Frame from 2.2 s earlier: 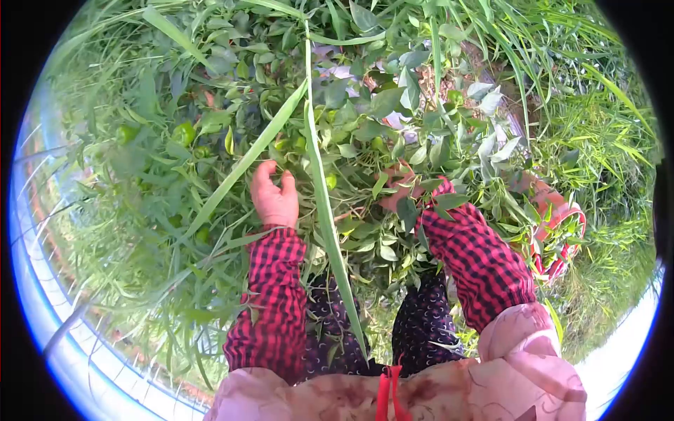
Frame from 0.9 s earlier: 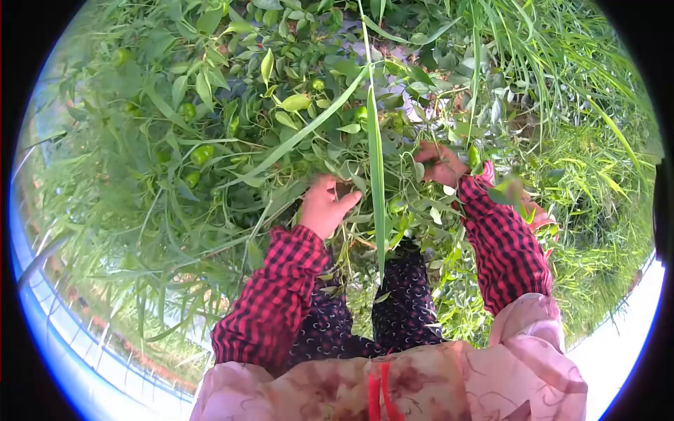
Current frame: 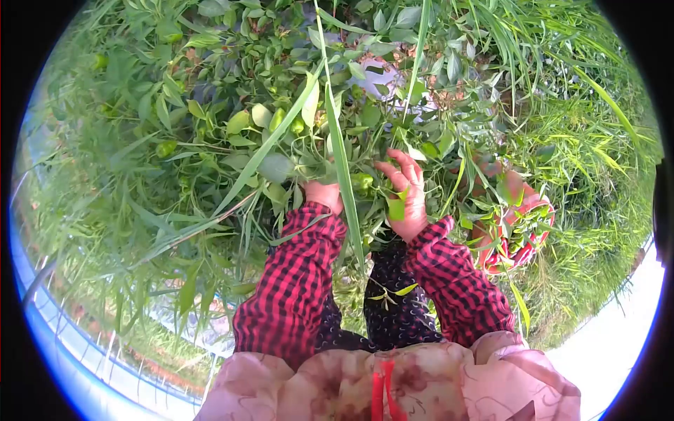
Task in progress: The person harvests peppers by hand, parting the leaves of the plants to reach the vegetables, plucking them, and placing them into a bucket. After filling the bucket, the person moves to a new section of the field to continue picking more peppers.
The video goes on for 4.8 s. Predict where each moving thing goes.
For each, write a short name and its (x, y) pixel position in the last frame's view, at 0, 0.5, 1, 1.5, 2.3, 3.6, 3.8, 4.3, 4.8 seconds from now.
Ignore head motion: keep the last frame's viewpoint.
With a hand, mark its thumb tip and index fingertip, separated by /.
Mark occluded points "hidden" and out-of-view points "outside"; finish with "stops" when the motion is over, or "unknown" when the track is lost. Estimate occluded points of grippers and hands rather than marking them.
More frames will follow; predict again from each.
leafy pepper plant: (321, 153) (327, 160) (324, 159) (334, 159) (342, 184) (318, 188) (327, 185) (324, 182) (325, 178)
handful of green peppers: (362, 182) (367, 195) (371, 177) (395, 178) (446, 182) hidden hidden (376, 190) (393, 231)
left hand: (338, 164)/(338, 159) (341, 174)/(341, 169) (336, 164)/(346, 166) (351, 178)/(355, 178) (355, 205)/(346, 195) (339, 202)/(346, 193) (344, 203)/(349, 195) (350, 203)/(356, 191) (341, 202)/(346, 193)
right hand: (391, 192)/(383, 163) (379, 211)/(380, 180) (386, 194)/(385, 182) (375, 208)/(370, 189) (423, 185)/(431, 179) (362, 189)/(363, 172) (356, 243)/(359, 229) (356, 210)/(378, 189) (377, 250)/(375, 224)

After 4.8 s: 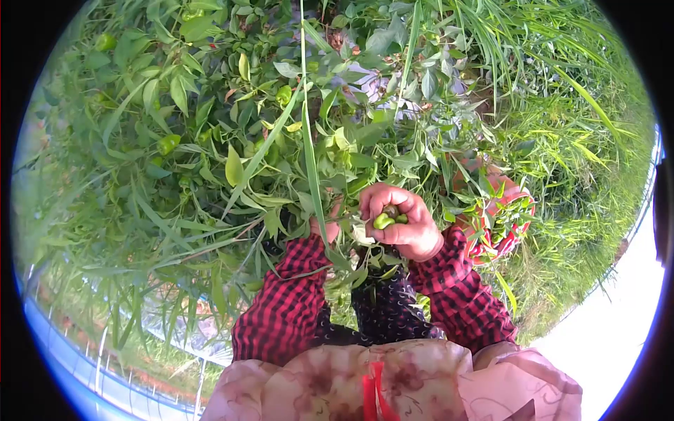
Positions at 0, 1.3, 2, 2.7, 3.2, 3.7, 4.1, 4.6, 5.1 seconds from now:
leafy pepper plant: (311, 174) (323, 180) (321, 170) (323, 169) (346, 179) (351, 175) (361, 179) (359, 184) (361, 196)
handful of green peppers: (388, 219) (534, 258) hidden hidden hidden hidden hidden hidden hidden
handful of green peppers with leaves: hidden hidden hidden hidden (406, 289) (407, 227) (414, 278) (470, 217) (457, 263)
left hand: (327, 197)/(332, 188) (312, 198)/(311, 189) (339, 207)/(334, 197) (347, 190)/(358, 189) (355, 188)/(363, 187) (358, 190)/(365, 187) (365, 193)/(372, 190) (365, 195)/(371, 191) (364, 199)/(368, 194)
right hand: (372, 238)/(370, 213) (537, 264)/(535, 246) (425, 220)/(422, 193) (424, 257)/(423, 227) (415, 312)/(404, 289) (391, 239)/(399, 222) (403, 287)/(405, 267) (457, 212)/(454, 197) (455, 273)/(454, 243)

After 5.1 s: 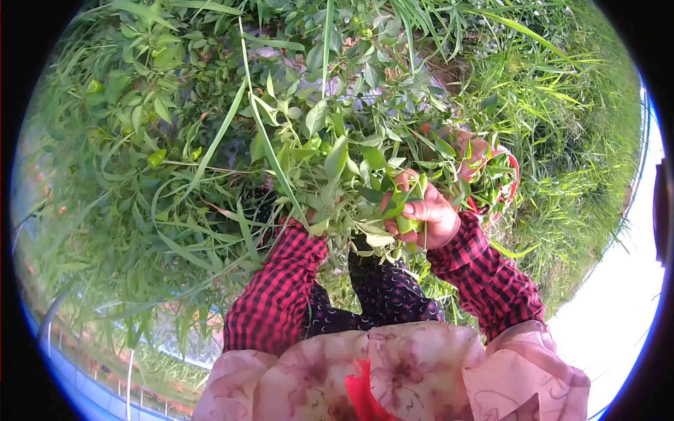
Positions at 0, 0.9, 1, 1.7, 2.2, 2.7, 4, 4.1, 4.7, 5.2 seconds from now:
leafy pepper plant: (332, 179) (323, 178) (320, 179) (329, 177) (329, 181) (321, 179) (369, 174) (368, 176) (358, 174) (359, 179)
handful of green peppers with leaves: (408, 208) (393, 216) (393, 216) (525, 222) hidden hidden hidden hidden hidden hidden
handful of green peppers: hidden hidden hidden hidden hidden hidden (367, 256) (358, 279) (364, 192) (352, 240)
left hand: (334, 181)/(339, 177) (332, 191)/(334, 186) (333, 191)/(334, 187) (339, 197)/(338, 191) (344, 197)/(342, 189) (349, 202)/(346, 192) (348, 212)/(342, 200) (346, 212)/(342, 199) (343, 226)/(339, 201) (343, 219)/(339, 208)
right hand: (406, 217)/(402, 190) (389, 223)/(387, 210) (387, 224)/(384, 211) (525, 216)/(520, 205) (495, 188)/(511, 171) (341, 180)/(327, 154) (353, 279)/(353, 257) (347, 292)/(342, 272) (357, 207)/(358, 193) (352, 253)/(338, 235)

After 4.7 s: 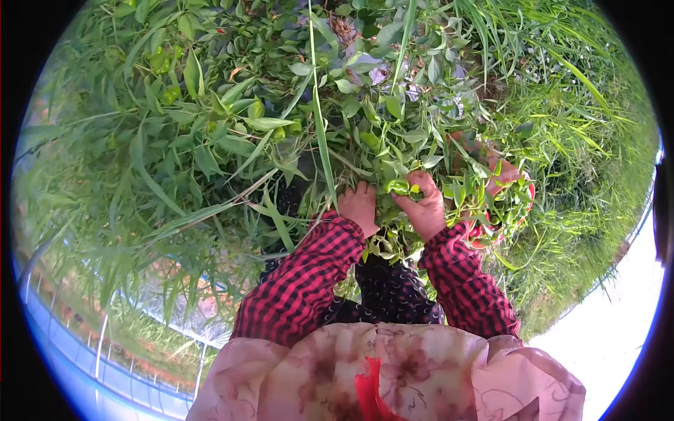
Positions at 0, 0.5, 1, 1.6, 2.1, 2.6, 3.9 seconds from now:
leafy pepper plant: (395, 168) (393, 173) (392, 171) (392, 167) (400, 186) (400, 193) (387, 171)
handful of green peppers: (404, 189) (385, 236) (404, 198) (374, 221) (531, 240) hidden hidden
left hand: (368, 218)/(369, 191) (370, 210)/(367, 198) (371, 215)/(368, 199) (369, 202)/(368, 194) (359, 222)/(360, 194) (360, 220)/(360, 197) (297, 204)/(290, 204)
right hand: (394, 203)/(397, 189) (382, 249)/(373, 228) (382, 214)/(383, 194) (365, 229)/(363, 214) (534, 228)/(533, 228) (532, 228)/(535, 224) (355, 204)/(369, 168)

